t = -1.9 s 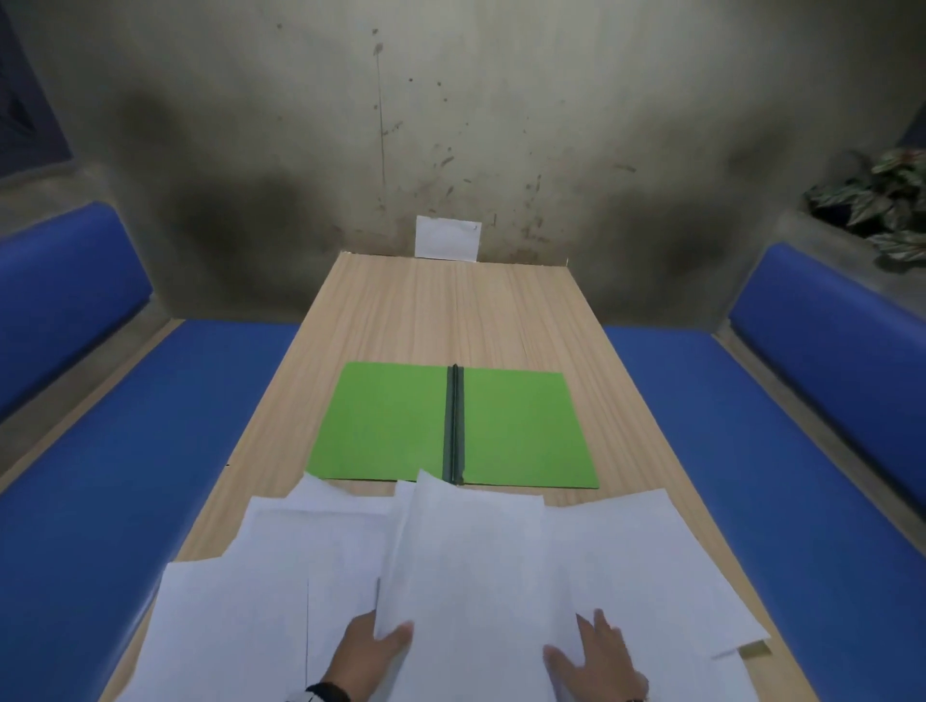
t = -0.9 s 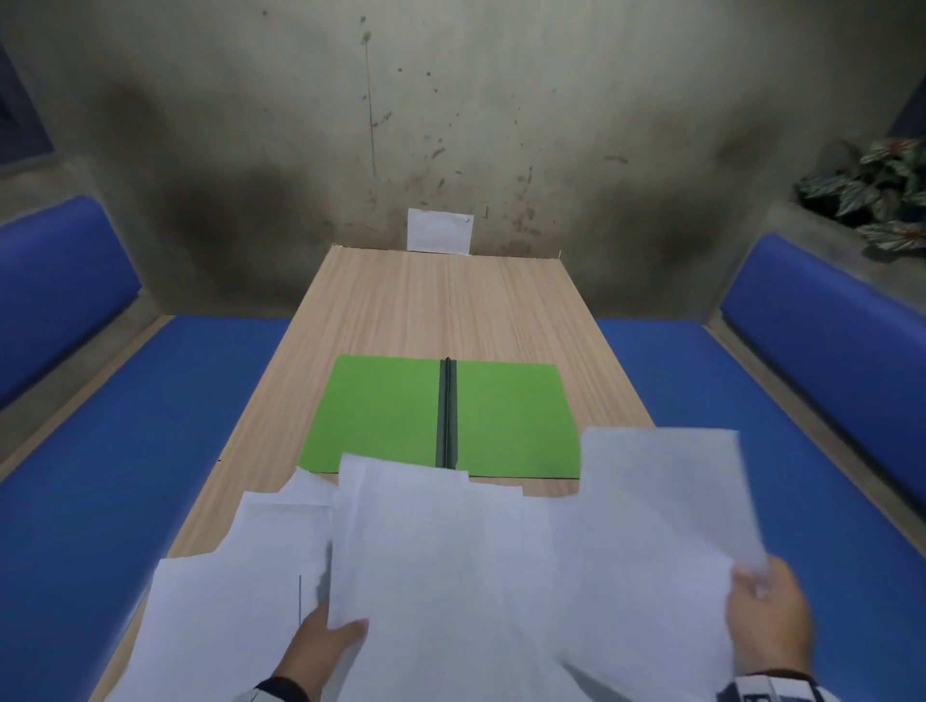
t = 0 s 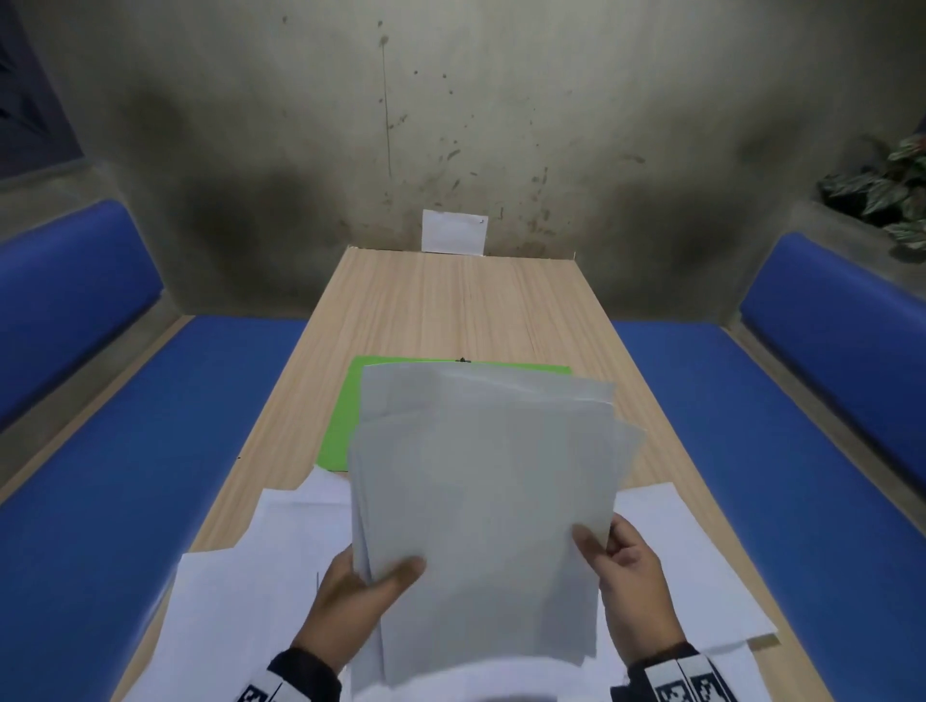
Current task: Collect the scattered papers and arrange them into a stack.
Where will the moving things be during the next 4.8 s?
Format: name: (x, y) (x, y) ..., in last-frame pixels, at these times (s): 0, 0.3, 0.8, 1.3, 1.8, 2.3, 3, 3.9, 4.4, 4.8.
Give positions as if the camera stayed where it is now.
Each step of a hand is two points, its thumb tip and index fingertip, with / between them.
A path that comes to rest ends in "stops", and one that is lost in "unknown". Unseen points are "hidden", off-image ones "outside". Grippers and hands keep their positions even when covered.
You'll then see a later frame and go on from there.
stack of white papers: (485, 521) (475, 563) (449, 560) (275, 633) (275, 636) (257, 612) (266, 599) (284, 516) (396, 530) (417, 521)
bunch of loose white sheets: hidden hidden hidden (514, 631) (461, 628) (466, 605) (624, 554) (638, 527) (598, 434) (556, 564)
left hand: (426, 562)/(413, 547) (411, 572)/(404, 539) (393, 555)/(388, 559) (215, 664)/(183, 656) (216, 663)/(203, 651) (199, 639)/(190, 612) (217, 600)/(207, 580) (217, 567)/(253, 512) (309, 532)/(352, 488) (357, 481)/(360, 467)
right hand: (566, 533)/(563, 515) (551, 541)/(559, 514) (545, 589)/(567, 563) (582, 667)/(599, 678) (531, 628)/(532, 627) (535, 647)/(536, 624) (670, 587)/(686, 571) (699, 555)/(705, 555) (634, 476)/(632, 473) (570, 524)/(565, 527)

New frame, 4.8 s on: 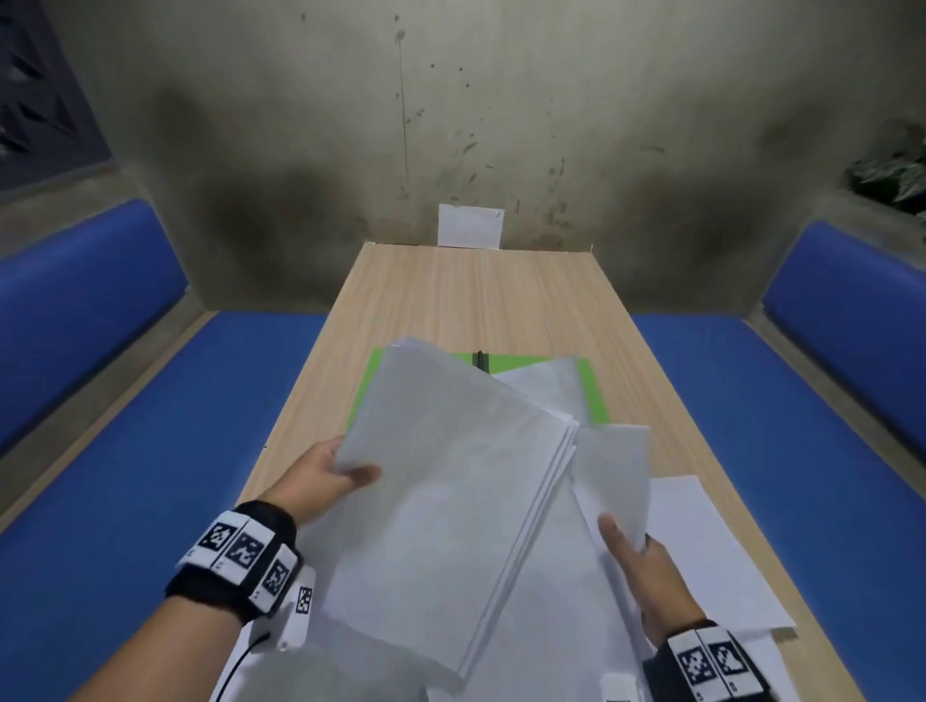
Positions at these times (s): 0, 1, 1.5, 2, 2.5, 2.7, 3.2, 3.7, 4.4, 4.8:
stack of white papers: (441, 507) (391, 513) (490, 526) (482, 545) (471, 572) (463, 574) (469, 548) (475, 537) (474, 537) (474, 547)
bunch of loose white sheets: (579, 550) (586, 488) hidden hidden hidden hidden hidden hidden hidden hidden
left hand: (383, 467)/(385, 453) (354, 506)/(344, 483) (389, 474)/(397, 466) (407, 539)/(408, 505) (385, 572)/(399, 533) (390, 579)/(397, 534) (396, 571)/(402, 516) (422, 538)/(417, 510) (389, 525)/(379, 464) (418, 571)/(422, 536)
right hand: (593, 510)/(587, 515) (622, 519)/(609, 499) (551, 546)/(551, 512) (564, 562)/(548, 514) (541, 571)/(550, 491) (542, 578)/(563, 460) (525, 574)/(532, 487) (522, 535)/(526, 516) (555, 534)/(545, 492) (521, 582)/(522, 540)

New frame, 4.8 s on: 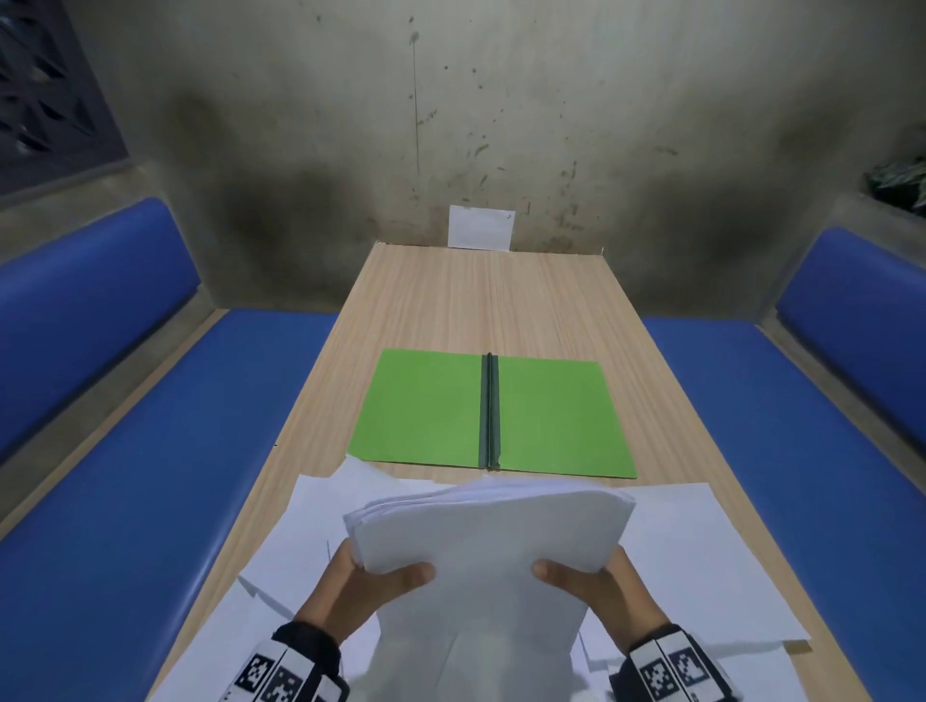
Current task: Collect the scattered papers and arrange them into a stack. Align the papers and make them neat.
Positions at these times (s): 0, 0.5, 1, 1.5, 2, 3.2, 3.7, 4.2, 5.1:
stack of white papers: (485, 550) (485, 567) (363, 591) (429, 607) (512, 620) (409, 623) (438, 617) (418, 606) (511, 558)
few white paper sheets: (692, 564) (692, 564) (665, 572) (696, 600) (695, 664) (624, 616) (541, 612) (632, 564) hidden
left hand: (428, 573)/(433, 538) (425, 556)/(413, 572) (310, 588)/(297, 582) (385, 609)/(374, 601) (454, 603)/(450, 587) (354, 641)/(333, 623) (367, 637)/(344, 612) (359, 629)/(345, 599) (455, 567)/(427, 538)
right hand: (533, 587)/(532, 544) (542, 584)/(541, 575) (690, 624)/(700, 686) (749, 659)/(766, 648) outside (680, 596)/(686, 596) (574, 622)/(577, 605) (700, 555)/(695, 544) (566, 552)/(568, 539)

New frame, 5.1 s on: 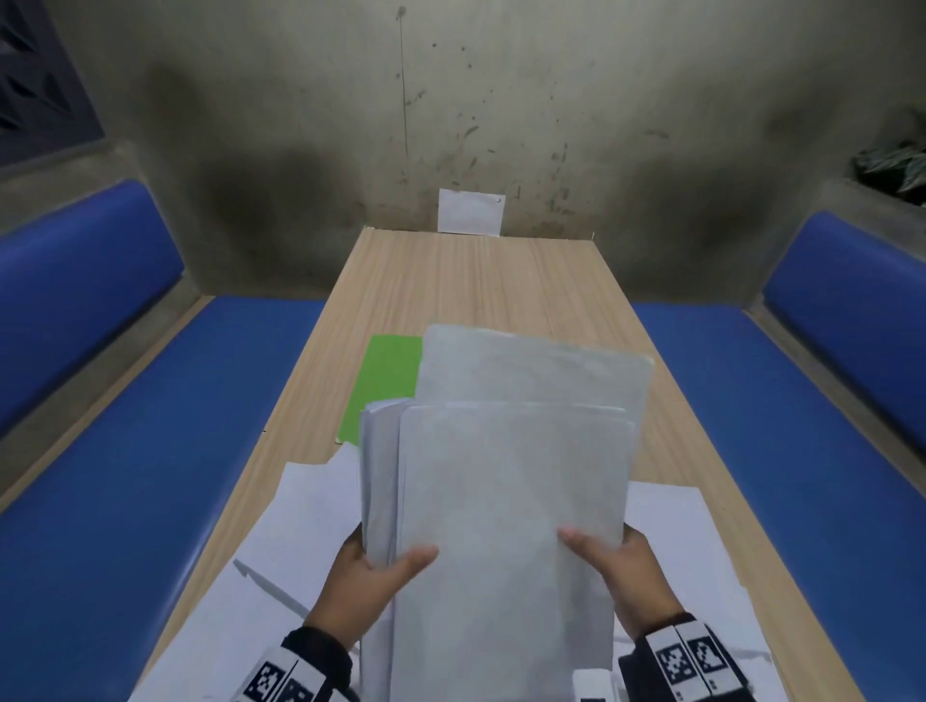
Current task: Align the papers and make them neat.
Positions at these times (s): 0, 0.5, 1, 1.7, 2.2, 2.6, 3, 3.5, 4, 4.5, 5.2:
stack of white papers: (499, 536) (487, 533) (480, 542) (469, 558) (395, 525) (346, 586) (349, 580) (356, 579) (345, 564) (323, 524) (460, 579)
loose white paper sheets: (687, 557) (687, 557) (687, 557) (687, 557) (687, 557) (636, 555) (656, 566) (583, 617) (594, 606) (564, 581) hidden
left hand: (444, 545)/(417, 518) (411, 520)/(393, 455) (372, 449)/(372, 460) (420, 584)/(403, 534) (347, 527)/(341, 532) (309, 602)/(288, 614) (308, 585)/(294, 608) (317, 585)/(295, 594) (308, 552)/(322, 538) (302, 517)/(306, 497) (399, 582)/(397, 585)
right hand: (553, 529)/(555, 518) (585, 490)/(572, 466) (562, 471)/(569, 484) (521, 584)/(526, 554) (580, 600)/(588, 611) (645, 625)/(661, 662) (709, 613)/(714, 624) (636, 610)/(636, 600) (664, 601)/(655, 591) (605, 589)/(596, 568) (538, 553)/(541, 562)

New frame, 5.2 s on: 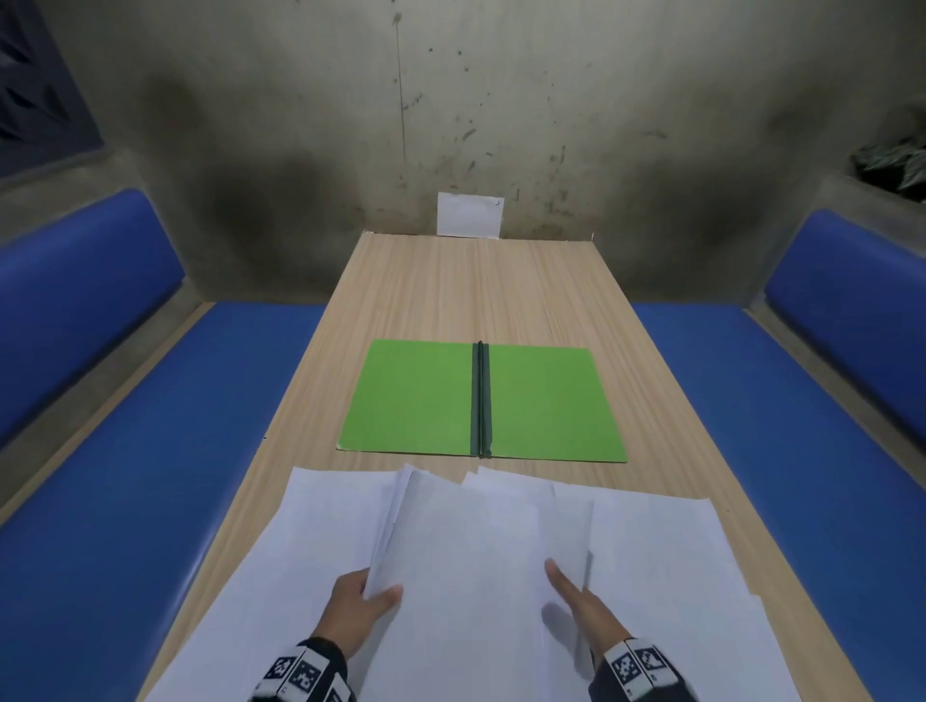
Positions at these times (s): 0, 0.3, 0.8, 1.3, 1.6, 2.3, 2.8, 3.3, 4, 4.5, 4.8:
stack of white papers: (463, 586) (478, 593) (478, 528) (486, 553) (479, 558) (474, 551) (477, 560) (522, 552) (561, 612) stops
bunch of white paper sheets: (289, 572) (289, 572) (289, 572) (289, 572) (289, 572) (289, 572) (289, 572) (289, 572) (312, 614) (296, 630) (285, 598)
left hand: (402, 590)/(400, 593) (423, 602)/(407, 569) (426, 576)/(417, 531) (424, 494)/(407, 479) (403, 472)/(391, 459) (395, 551)/(387, 483) (428, 588)/(410, 549) (377, 596)/(373, 580) (261, 615)/(239, 605) (220, 645)/(224, 600) (214, 565)/(229, 557)
right hand: (542, 559)/(545, 567) (514, 633)/(529, 608) (551, 594)/(543, 546) (618, 498)/(562, 479) (580, 453)/(592, 509) (573, 523)/(560, 478) (530, 581)/(536, 564) (579, 574)/(578, 558) (620, 644)/(632, 629) stops

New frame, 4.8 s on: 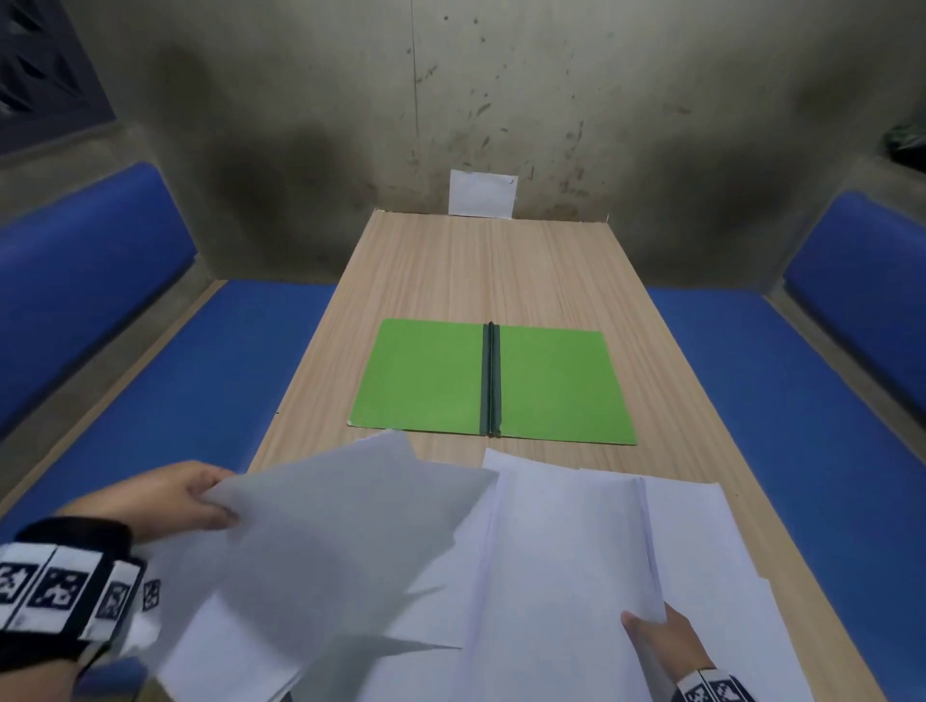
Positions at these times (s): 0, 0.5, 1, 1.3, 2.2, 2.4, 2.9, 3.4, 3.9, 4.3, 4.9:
stack of white papers: (567, 586) (567, 580) (595, 564) (585, 562) (567, 589) (568, 589) (542, 582) (542, 577) (547, 575) (595, 562) (497, 508)
bunch of white paper sheets: (304, 557) (413, 284) (459, 539) (464, 541) (332, 541) (347, 586) (381, 566) (312, 499) (362, 487) (462, 478) hidden
left hand: (231, 530)/(244, 524) (335, 330)/(338, 326) (414, 488)/(420, 466) (410, 512)/(420, 486) (282, 574)/(286, 553) (296, 653)/(290, 628) (314, 613)/(296, 595) (246, 536)/(227, 510) (302, 503)/(286, 469) (354, 519)/(361, 466) (421, 462)/(403, 425)
right hand: (626, 619)/(635, 607) (625, 620)/(633, 607) (624, 614)/(634, 599) (611, 611)/(626, 604) (626, 624)/(633, 614) (627, 622)/(635, 613) (594, 614)/(586, 592) (608, 590)/(600, 580) (612, 589)/(628, 555) (611, 566)/(601, 547) (600, 506)/(582, 478)

